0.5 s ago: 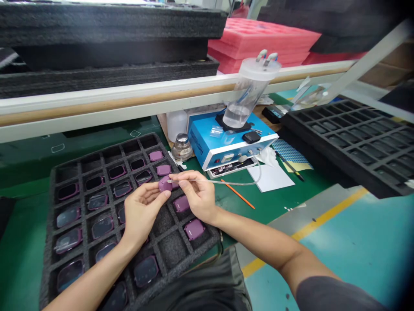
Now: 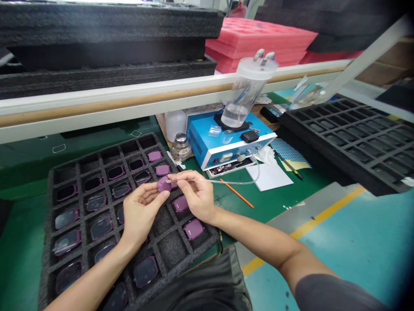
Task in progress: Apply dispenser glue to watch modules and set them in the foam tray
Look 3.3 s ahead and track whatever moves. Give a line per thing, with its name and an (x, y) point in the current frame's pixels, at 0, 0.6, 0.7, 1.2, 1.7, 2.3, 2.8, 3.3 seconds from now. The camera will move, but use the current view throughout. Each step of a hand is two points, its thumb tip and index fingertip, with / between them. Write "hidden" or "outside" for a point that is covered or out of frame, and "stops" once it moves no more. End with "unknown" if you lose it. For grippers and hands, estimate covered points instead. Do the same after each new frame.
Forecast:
purple watch module: (164, 184) (164, 185) (164, 185) (164, 185) (157, 199) (168, 242) (173, 252) (174, 244)
clear dispenser tube with nozzle: (234, 183) (234, 183) (234, 183) (234, 183) (252, 196) (233, 217) stops
small clear plastic piece: (215, 130) (215, 130) (215, 130) (215, 130) (215, 130) (215, 130) (284, 145) (388, 167)
left hand: (172, 192)/(163, 186) (172, 192)/(163, 185) (172, 193)/(163, 186) (172, 193)/(162, 186) (156, 203)/(159, 192) (166, 243)/(176, 239) (169, 256)/(175, 248) (153, 184)/(148, 172)
right hand: (179, 181)/(176, 180) (179, 182)/(175, 180) (179, 182)/(175, 180) (179, 182)/(175, 180) (203, 190)/(198, 188) (235, 174)/(230, 165) (196, 137)/(206, 118) (383, 177)/(364, 168)

